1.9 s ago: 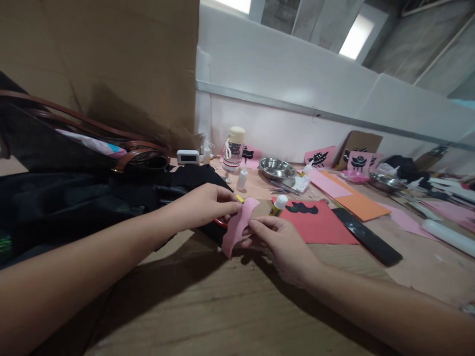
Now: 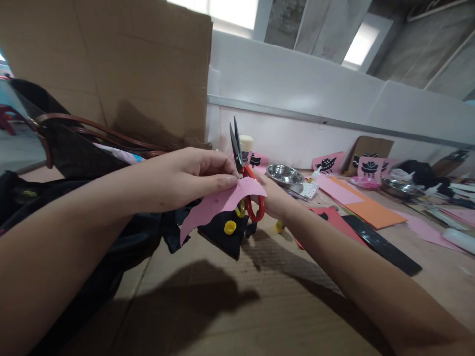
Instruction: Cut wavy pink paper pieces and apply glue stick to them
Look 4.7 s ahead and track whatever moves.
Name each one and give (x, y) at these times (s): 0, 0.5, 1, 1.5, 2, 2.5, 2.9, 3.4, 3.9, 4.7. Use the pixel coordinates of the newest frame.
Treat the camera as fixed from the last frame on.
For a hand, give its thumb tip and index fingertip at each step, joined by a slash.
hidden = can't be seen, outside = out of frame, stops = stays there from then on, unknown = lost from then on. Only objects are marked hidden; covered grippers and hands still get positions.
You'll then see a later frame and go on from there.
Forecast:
wavy pink paper piece: (217, 203) (228, 204) (227, 205) (225, 210) (224, 212) (224, 211) (224, 210) (231, 215) (260, 210) (259, 253)
scissors with red and yellow handles: (243, 174) (259, 200) (282, 236) (281, 239) (279, 237) (278, 237) (270, 230) (243, 202) (220, 205) (220, 205)
left hand: (239, 183)/(231, 194) (238, 190)/(231, 200) (231, 191)/(228, 200) (229, 195)/(228, 203) (230, 195)/(228, 204) (227, 195)/(228, 203) (228, 195)/(228, 203) (246, 199)/(242, 208) (262, 197)/(254, 206) (256, 298)/(261, 290)

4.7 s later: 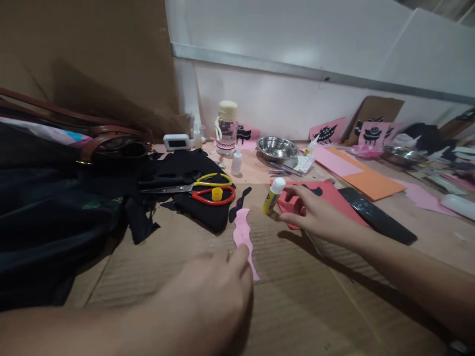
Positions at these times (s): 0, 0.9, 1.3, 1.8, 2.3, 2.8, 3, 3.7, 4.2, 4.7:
yellow and white glue stick: (273, 196) (258, 232) (253, 222) (251, 228) (254, 229) (258, 229) (260, 223) (265, 219) stops
left hand: (236, 287)/(243, 276) (249, 284)/(257, 270) (250, 289)/(258, 273) (248, 284)/(257, 267) (248, 288)/(255, 267) (246, 282)/(255, 265) (246, 286)/(255, 270) (243, 291)/(256, 274) (245, 293)/(254, 275) (246, 285)/(256, 270)
right hand: (276, 212)/(278, 195) (269, 244)/(256, 239) (263, 232)/(253, 225) (260, 239)/(254, 237) (261, 241)/(257, 239) (264, 238)/(258, 237) (263, 232)/(258, 231) (271, 219)/(262, 221) stops

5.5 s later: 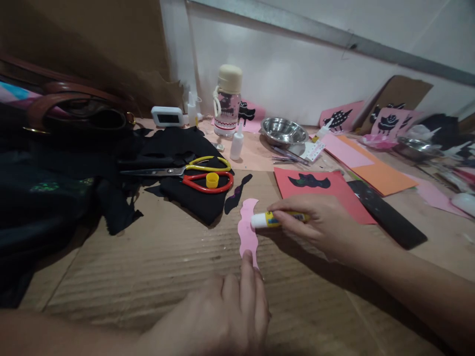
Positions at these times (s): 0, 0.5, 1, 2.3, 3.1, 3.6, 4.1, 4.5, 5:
yellow and white glue stick: (272, 220) (270, 232) (267, 235) (260, 260) (288, 267) (268, 261) (265, 247) (260, 265) (260, 245)
left hand: (241, 290)/(253, 270) (239, 294)/(249, 282) (231, 214)/(238, 217) (235, 234)/(241, 238) stops
right hand: (274, 211)/(267, 216) (270, 227)/(264, 230) (266, 230)/(262, 232) (268, 264)/(265, 261) (288, 258)/(279, 264) (271, 259)/(260, 255) (266, 251)/(260, 245) (267, 268)/(258, 262) (262, 252)/(257, 246)

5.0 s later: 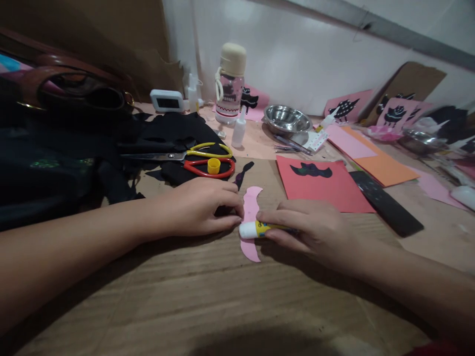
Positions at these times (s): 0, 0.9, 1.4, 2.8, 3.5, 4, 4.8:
yellow and white glue stick: (260, 228) (275, 241) (265, 230) (278, 226) (269, 226) (272, 213) (278, 204)
left hand: (238, 218)/(243, 221) (237, 219)/(241, 223) (238, 217)/(241, 221) (238, 217)/(241, 222) (238, 218)/(241, 222) (238, 217)/(244, 222) (243, 233)/(251, 236)
right hand: (263, 234)/(258, 230) (277, 233)/(266, 237) (270, 236)/(267, 232) (281, 218)/(271, 227) (273, 224)/(267, 224) (277, 211)/(271, 210) (284, 200)/(275, 203)

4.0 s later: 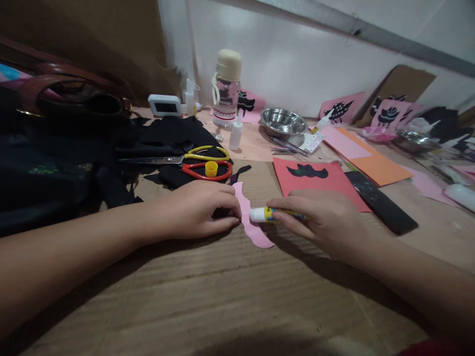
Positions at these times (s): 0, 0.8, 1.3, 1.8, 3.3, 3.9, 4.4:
wavy pink paper piece: (247, 220) (254, 219) (250, 231) stops
yellow and white glue stick: (269, 214) (275, 205) (276, 224) (274, 226) (273, 213) (271, 231) (266, 230)
left hand: (235, 218)/(242, 223) (241, 234)/(248, 237) (242, 218)/(242, 217) (241, 259)/(245, 259) (237, 267)/(251, 249) (232, 266)/(252, 250) (245, 264)/(251, 248)
right hand: (274, 212)/(268, 211) (280, 201)/(272, 204) (278, 219)/(268, 220) (277, 222)/(267, 223) (277, 211)/(272, 210) (274, 229)/(267, 231) (268, 229)/(262, 228)

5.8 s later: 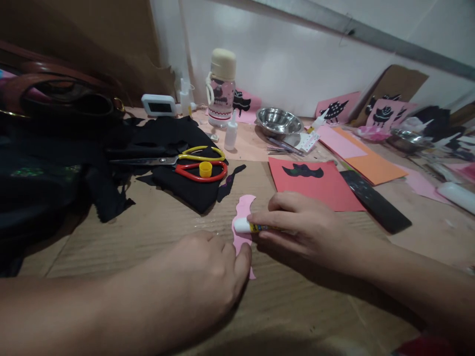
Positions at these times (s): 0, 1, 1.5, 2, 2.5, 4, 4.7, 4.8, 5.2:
yellow and white glue stick: (253, 225) (251, 225) (257, 229) (271, 203) (267, 181) (251, 196) (262, 185) (257, 191) (255, 187)
left hand: (241, 270)/(245, 249) (226, 269)/(247, 248) (229, 269)/(244, 250) (227, 269)/(246, 248) (222, 270)/(246, 247) (244, 272)/(243, 249) (242, 270)/(245, 247) (245, 272)/(244, 247) (238, 269)/(242, 252)
right hand: (261, 233)/(246, 227) (260, 233)/(246, 228) (266, 233)/(250, 227) (276, 207)/(261, 199) (268, 189)/(265, 197) (251, 206)/(248, 203) (267, 196)/(254, 193) (263, 203)/(252, 196) (257, 197)/(250, 194)

